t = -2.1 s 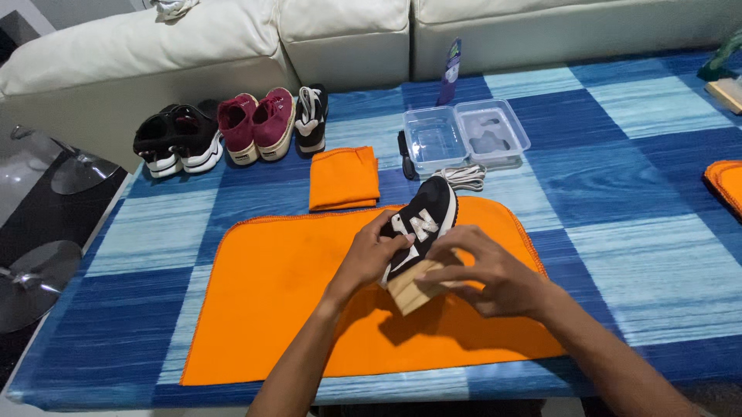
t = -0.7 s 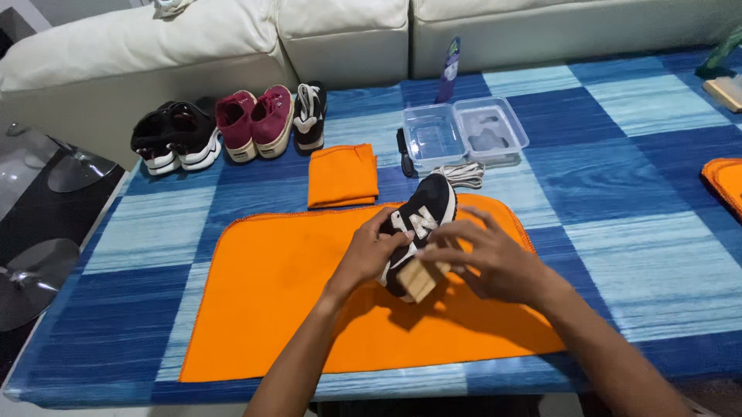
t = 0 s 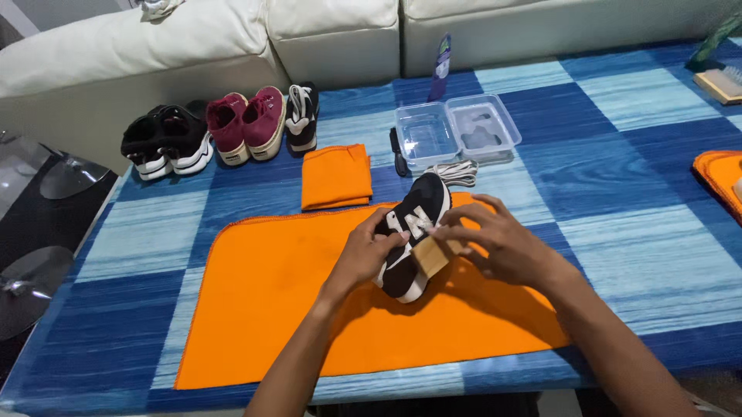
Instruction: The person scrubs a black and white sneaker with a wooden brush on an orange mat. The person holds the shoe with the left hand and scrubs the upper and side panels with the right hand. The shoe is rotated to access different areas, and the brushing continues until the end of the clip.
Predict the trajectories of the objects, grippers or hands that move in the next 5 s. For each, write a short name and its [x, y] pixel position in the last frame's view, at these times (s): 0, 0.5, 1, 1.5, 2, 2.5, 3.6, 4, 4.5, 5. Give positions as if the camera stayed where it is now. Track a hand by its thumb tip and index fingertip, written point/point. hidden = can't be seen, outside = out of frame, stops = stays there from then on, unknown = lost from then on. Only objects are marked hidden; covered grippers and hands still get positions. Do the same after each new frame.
wooden shoe brush: [437, 253] [439, 247] [442, 245] [452, 236] [456, 230] [461, 231] [457, 227] [456, 227] [457, 227] [464, 232]
right hand: [457, 250]/[440, 239] [460, 253]/[438, 234] [466, 247]/[440, 230] [474, 241]/[451, 220] [472, 244]/[452, 220] [476, 246]/[457, 221] [471, 244]/[454, 215] [469, 243]/[454, 215] [468, 245]/[454, 217] [478, 249]/[463, 221]

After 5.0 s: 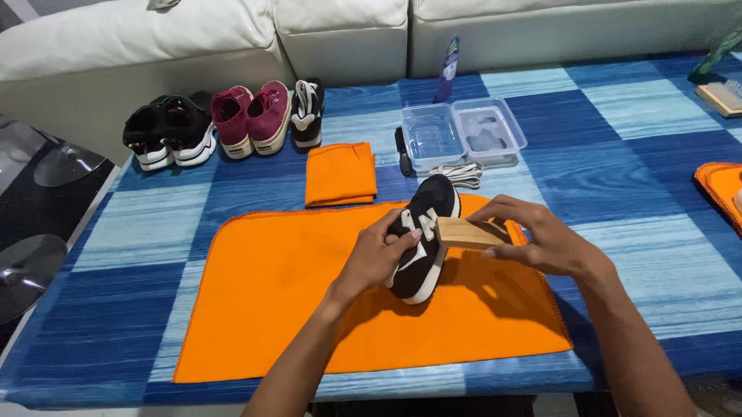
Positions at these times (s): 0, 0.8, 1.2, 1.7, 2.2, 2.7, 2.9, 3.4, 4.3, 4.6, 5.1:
black and white sneaker: [422, 239] [422, 238] [421, 238] [421, 238] [420, 237] [421, 240] [420, 243] [412, 255] [418, 261] stops
wooden shoe brush: [471, 234] [470, 234] [471, 234] [467, 240] [464, 236] [470, 228] [467, 237] [469, 235] [483, 208] [479, 211] [468, 215]
left hand: [417, 238]/[418, 221] [415, 237]/[416, 221] [415, 236]/[416, 219] [413, 234]/[413, 220] [416, 235]/[414, 220] [418, 235]/[416, 219] [416, 240]/[417, 221] [403, 258]/[415, 237] [411, 265]/[416, 240] [415, 265]/[419, 240] [414, 266]/[422, 243]
right hand: [484, 252]/[470, 223] [483, 256]/[467, 223] [486, 253]/[465, 223] [485, 251]/[461, 223] [486, 235]/[461, 215] [485, 214]/[463, 212] [479, 223]/[460, 223] [485, 216]/[462, 223] [495, 229]/[485, 194] [488, 220]/[476, 190] [461, 231]/[452, 193]

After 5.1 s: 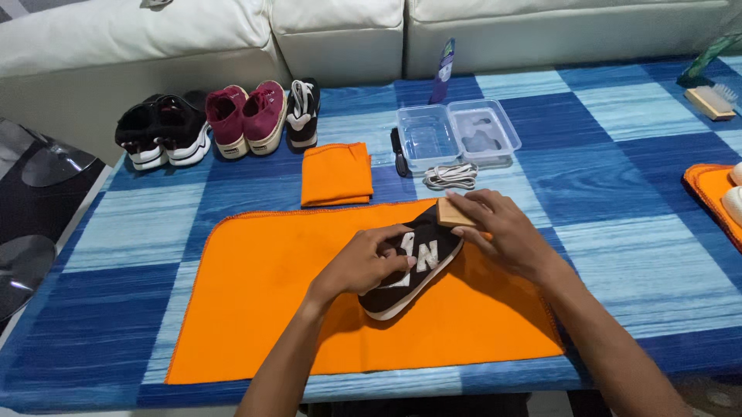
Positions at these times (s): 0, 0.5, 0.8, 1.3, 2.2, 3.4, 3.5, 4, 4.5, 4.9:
black and white sneaker: [414, 261] [420, 264] [418, 265] [418, 267] [426, 259] stops
wooden shoe brush: [461, 214] [470, 207] [450, 225] [449, 223] [436, 209] [465, 229] [473, 233] stops
left hand: [408, 264]/[416, 242] [417, 269]/[421, 245] [417, 268]/[422, 247] [418, 268]/[425, 249] [438, 277]/[439, 253] [433, 277]/[435, 253] [430, 276]/[434, 253] [431, 272]/[433, 248] stops
right hand: [455, 230]/[446, 192] [473, 219]/[455, 201] [452, 242]/[431, 227] [455, 240]/[436, 224] [432, 222]/[425, 207] [457, 239]/[454, 220] [464, 244]/[459, 224] stops

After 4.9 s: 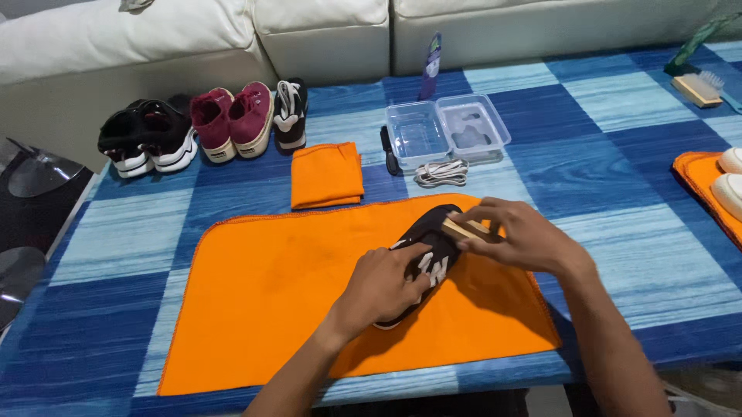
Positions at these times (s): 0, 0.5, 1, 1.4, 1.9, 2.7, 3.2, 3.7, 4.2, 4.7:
right hand: [459, 241]/[454, 223] [469, 248]/[466, 236] [471, 249]/[472, 246] [478, 246]/[461, 226] [485, 247]/[464, 220] [473, 251]/[448, 222] [474, 247]/[451, 217] [477, 246]/[455, 215] [480, 244]/[460, 215] [464, 255]/[446, 221]

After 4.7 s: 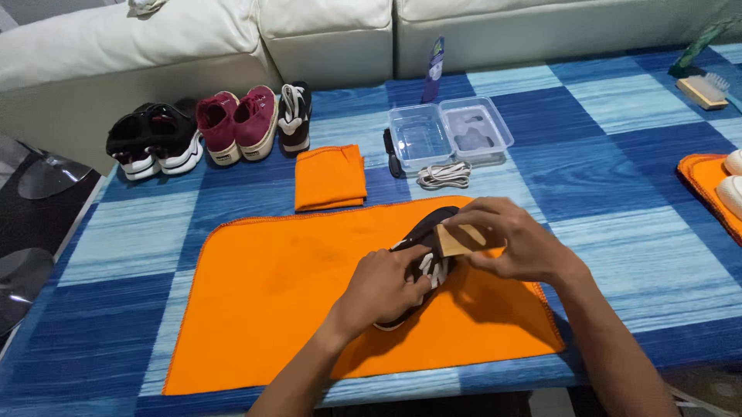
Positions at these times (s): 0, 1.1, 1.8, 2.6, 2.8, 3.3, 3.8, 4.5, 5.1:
black and white sneaker: [422, 265] [402, 252] [391, 244] stops
wooden shoe brush: [463, 237] [461, 217] [432, 239] [460, 211] [411, 271] [431, 248] [447, 229] [423, 257] [419, 266]
left hand: [428, 276]/[428, 251] [394, 254]/[398, 239] [379, 235]/[384, 224] [381, 237]/[384, 224] [381, 236]/[384, 222] [380, 232]/[381, 216] [380, 236]/[385, 223] stops
right hand: [465, 256]/[447, 223] [458, 233]/[450, 194] [428, 250]/[422, 218] [456, 223]/[452, 193] [410, 282]/[398, 258] [427, 258]/[423, 233] [442, 238]/[437, 214] [420, 269]/[412, 244] [414, 280]/[405, 255]

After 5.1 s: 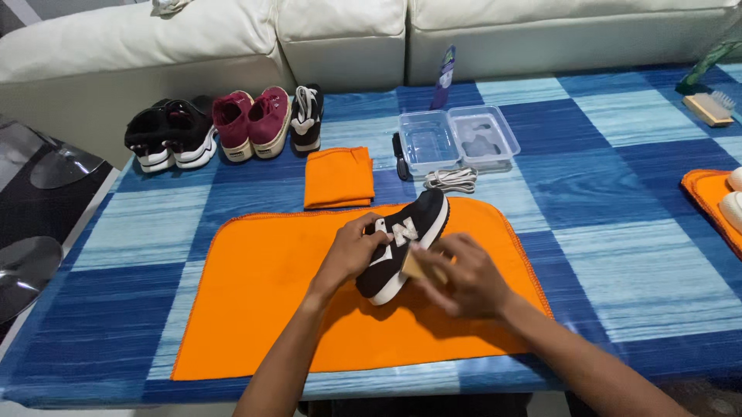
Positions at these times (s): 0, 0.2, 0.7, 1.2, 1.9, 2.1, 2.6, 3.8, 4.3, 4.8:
wooden shoe brush: [423, 266] [432, 251] [420, 270] [416, 276] [420, 256] [454, 218] [444, 215] [409, 245] [385, 294] [430, 229]
right hand: [418, 281]/[411, 255] [425, 261]/[421, 237] [417, 281]/[406, 257] [409, 291]/[402, 263] [414, 263]/[410, 238] [448, 230]/[451, 198] [437, 229]/[437, 195] [409, 253]/[405, 236] [383, 308]/[378, 289] [423, 240]/[426, 220]

